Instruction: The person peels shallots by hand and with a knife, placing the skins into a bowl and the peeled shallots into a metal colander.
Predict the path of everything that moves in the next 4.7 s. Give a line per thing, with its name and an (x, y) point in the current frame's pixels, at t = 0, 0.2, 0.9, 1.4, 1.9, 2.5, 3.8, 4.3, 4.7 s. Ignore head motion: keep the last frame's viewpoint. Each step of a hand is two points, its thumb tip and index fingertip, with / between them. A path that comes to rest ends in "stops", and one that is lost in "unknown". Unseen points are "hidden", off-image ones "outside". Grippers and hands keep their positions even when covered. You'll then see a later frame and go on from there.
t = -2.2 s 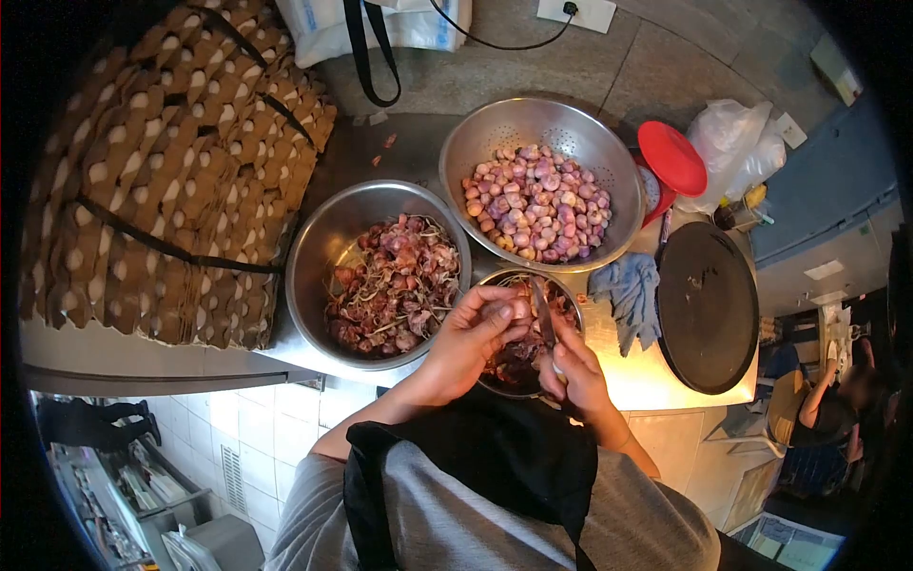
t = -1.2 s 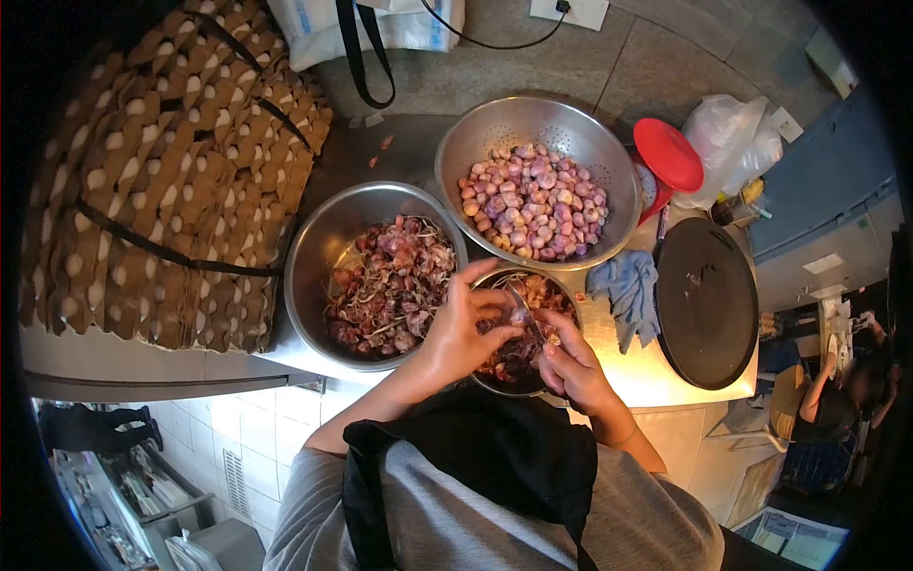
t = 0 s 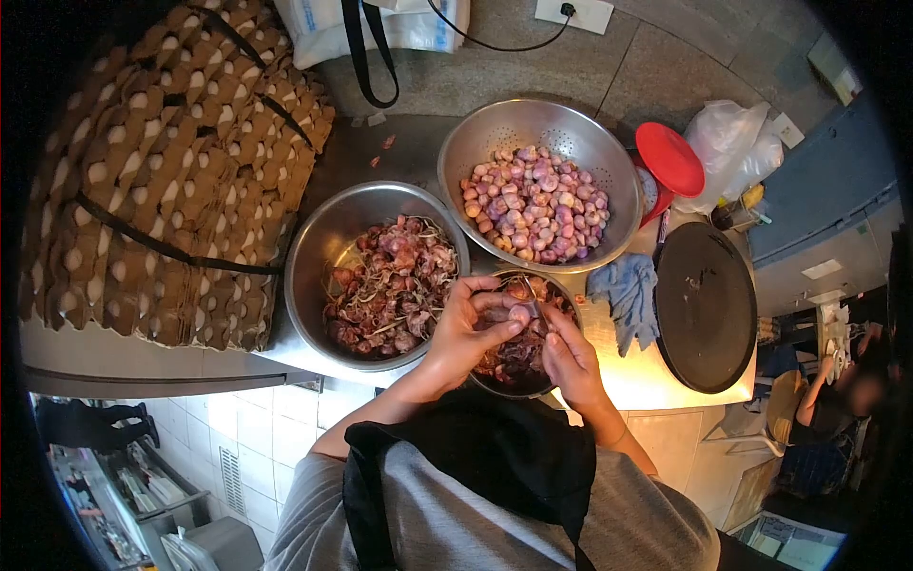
small kitchen knife: (542, 317) (549, 307) (551, 316) (533, 328) (549, 306) (555, 308) (522, 333) (532, 318) (544, 309)
left hand: (518, 324)/(497, 281) (510, 314)/(512, 293) (506, 309)/(503, 295) (518, 326)/(504, 310) (512, 313)/(514, 299) (391, 212)/(394, 203) (502, 318)/(499, 306) (521, 335)/(517, 317) (519, 329)/(522, 305)
right hand: (551, 337)/(540, 308) (556, 334)/(548, 305) (555, 338)/(552, 305) (539, 348)/(532, 318) (556, 328)/(550, 297) (562, 329)/(556, 301) (533, 357)/(525, 318) (540, 337)/(534, 315) (561, 326)/(540, 319)

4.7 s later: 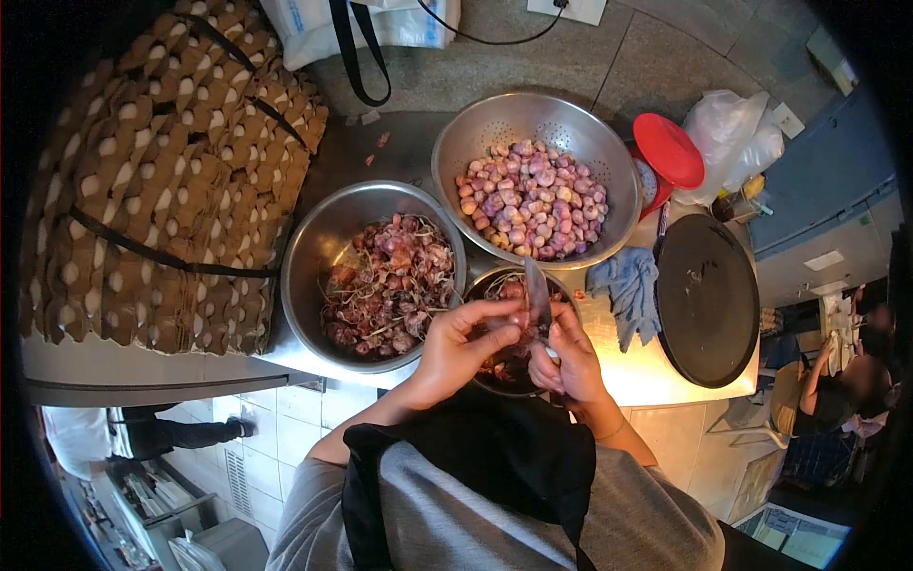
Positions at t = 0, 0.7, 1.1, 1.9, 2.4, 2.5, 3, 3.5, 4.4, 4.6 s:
small kitchen knife: (541, 308) (548, 308) (530, 328) (531, 315) (544, 301) (543, 306) (549, 303) (532, 325) (542, 313) (547, 314)
left hand: (516, 329)/(519, 305) (497, 309)/(510, 293) (505, 314)/(502, 300) (520, 327)/(517, 297) (518, 329)/(518, 295) (514, 322)/(514, 292) (518, 324)/(510, 291) (516, 328)/(512, 308) (521, 329)/(504, 295) (512, 316)/(509, 300)
right hand: (559, 326)/(538, 319) (562, 326)/(549, 301) (531, 357)/(531, 315) (541, 329)/(538, 316) (552, 320)/(548, 292) (556, 332)/(543, 298) (557, 328)/(552, 295) (546, 348)/(534, 311) (554, 332)/(541, 304) (556, 337)/(540, 309)

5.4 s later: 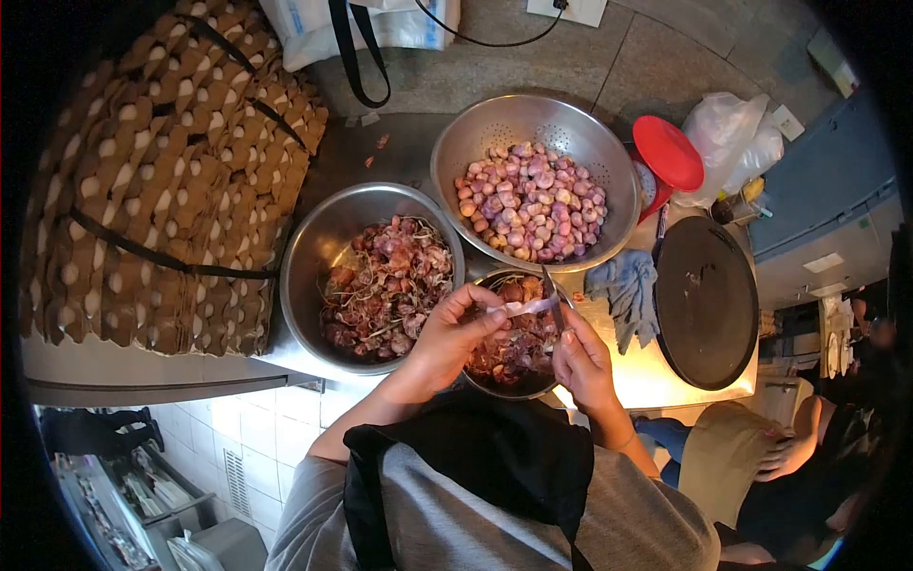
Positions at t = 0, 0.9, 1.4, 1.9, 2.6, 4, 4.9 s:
small kitchen knife: (555, 307) (547, 307) (540, 314) (542, 313) (543, 316) (532, 296) (523, 326)
shallot: hidden hidden hidden (357, 237) (366, 224) (517, 311) (503, 309)
left hand: (495, 312)/(502, 299) (353, 238)/(358, 223) (349, 249)/(351, 234) (361, 245)/(358, 232) (363, 235)/(369, 215) (513, 318)/(512, 296) (502, 314)/(503, 297)
right hand: (567, 335)/(555, 304) (557, 334)/(543, 312) (552, 335)/(537, 315) (551, 337)/(538, 316) (551, 339)/(538, 312) (541, 327)/(538, 304) (529, 355)/(527, 313)

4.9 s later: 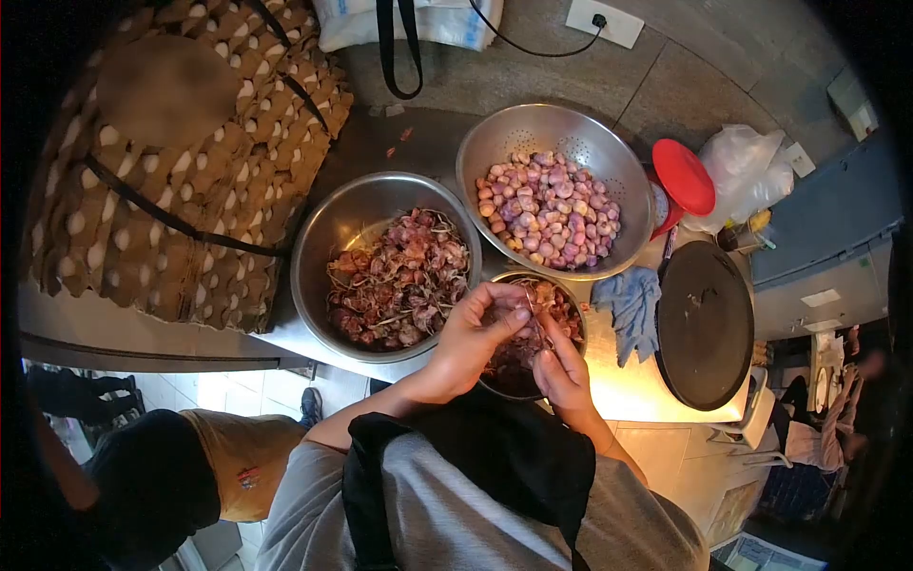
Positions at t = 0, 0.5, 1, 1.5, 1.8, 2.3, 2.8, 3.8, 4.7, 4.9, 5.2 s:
small kitchen knife: (538, 327) (538, 309) (522, 310) (538, 300) (540, 293) (550, 310) (566, 299) (554, 329) (544, 326) stops
shallot: (522, 308) (505, 317) (511, 330) (516, 329) (520, 322) (535, 324) (532, 316) (537, 325) (531, 314) stops
left hand: (521, 313)/(523, 296) (513, 333)/(490, 287) (516, 345)/(498, 310) (517, 341)/(514, 319) (516, 332)/(516, 311) (526, 330)/(523, 297) (523, 323)/(530, 301) (537, 331)/(522, 277) (530, 324)/(521, 300) stops
right hand: (542, 355)/(542, 315) (547, 329)/(542, 295) (537, 331)/(521, 319) (553, 322)/(545, 300) (551, 315)/(550, 297) (556, 337)/(555, 329) (577, 324)/(570, 297) (568, 346)/(551, 318) (555, 350)/(548, 313) stops

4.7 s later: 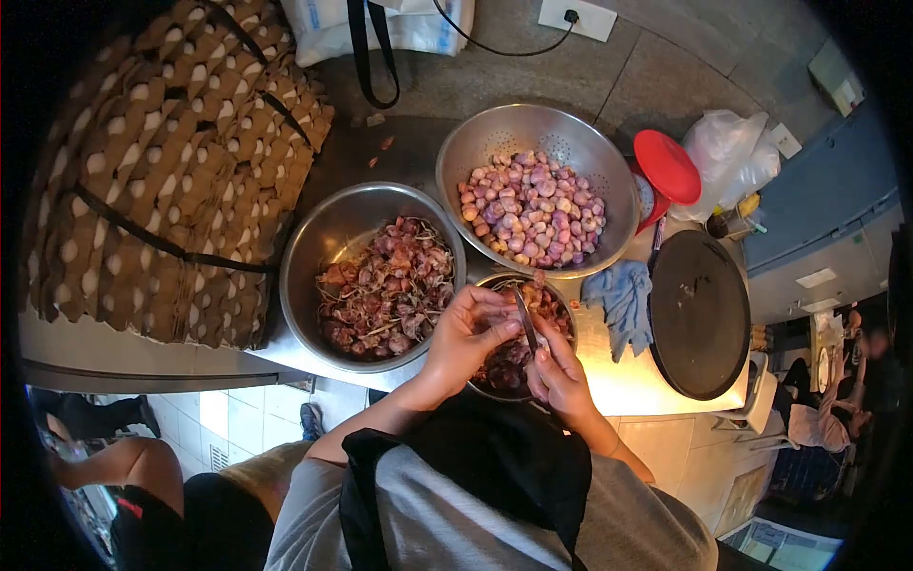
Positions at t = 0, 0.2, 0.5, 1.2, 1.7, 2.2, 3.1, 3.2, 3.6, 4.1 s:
small kitchen knife: (529, 327) (530, 326) (530, 326) (556, 306) (554, 309) (545, 308) (547, 304) (546, 304) (548, 319) (533, 321)
shallot: (515, 315) (515, 316) (515, 316) (511, 314) (510, 317) (500, 318) (491, 286) hidden hidden hidden
left hand: (515, 325)/(504, 302) (517, 332)/(502, 305) (514, 326)/(497, 302) (509, 319)/(508, 301) (504, 319)/(512, 306) (502, 321)/(500, 298) (500, 288)/(496, 270) (504, 240)/(504, 222) (433, 151)/(430, 129) (347, 284)/(348, 256)
right hand: (542, 350)/(533, 314) (540, 352)/(531, 317) (540, 348)/(537, 314) (562, 338)/(555, 306) (559, 337)/(555, 307) (556, 339)/(549, 308) (557, 337)/(547, 307) (557, 341)/(548, 310) (553, 344)/(547, 309) (546, 344)/(534, 320)

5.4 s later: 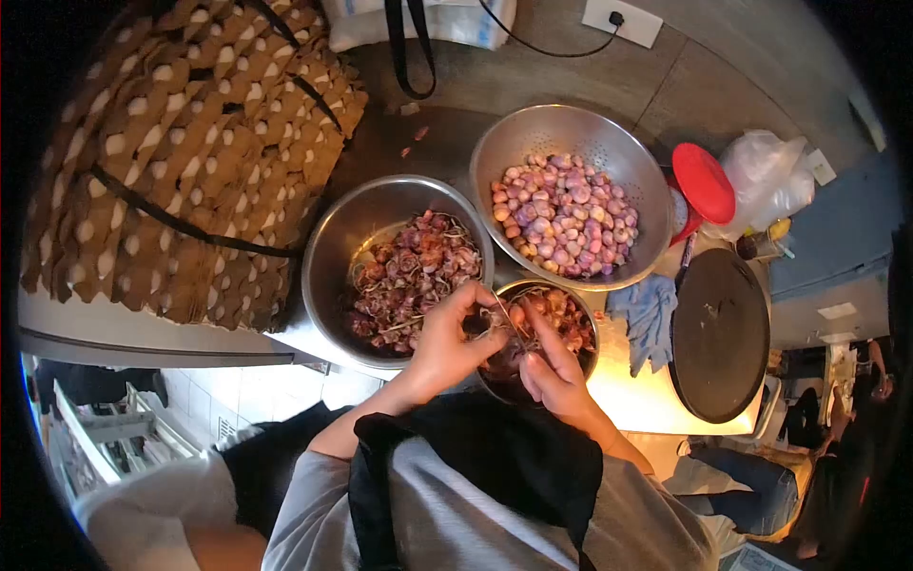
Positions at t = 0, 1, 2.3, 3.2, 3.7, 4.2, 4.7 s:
small kitchen knife: (516, 335) (496, 314) (543, 336) (558, 325) (550, 346) (551, 347) (551, 336)
shallot: (498, 320) (477, 356) (541, 348) (539, 345) (524, 336) (529, 339) (532, 347)
left hand: (506, 328)/(498, 309) (465, 350)/(467, 332) (534, 353)/(537, 335) (543, 362)/(541, 336) (509, 334)/(511, 310) (521, 339)/(512, 315) (530, 350)/(515, 322)
right hand: (528, 353)/(524, 309) (521, 331)/(500, 330) (554, 357)/(550, 342) (575, 348)/(564, 352) (565, 370)/(554, 333) (560, 377)/(552, 336) (558, 361)/(553, 343)

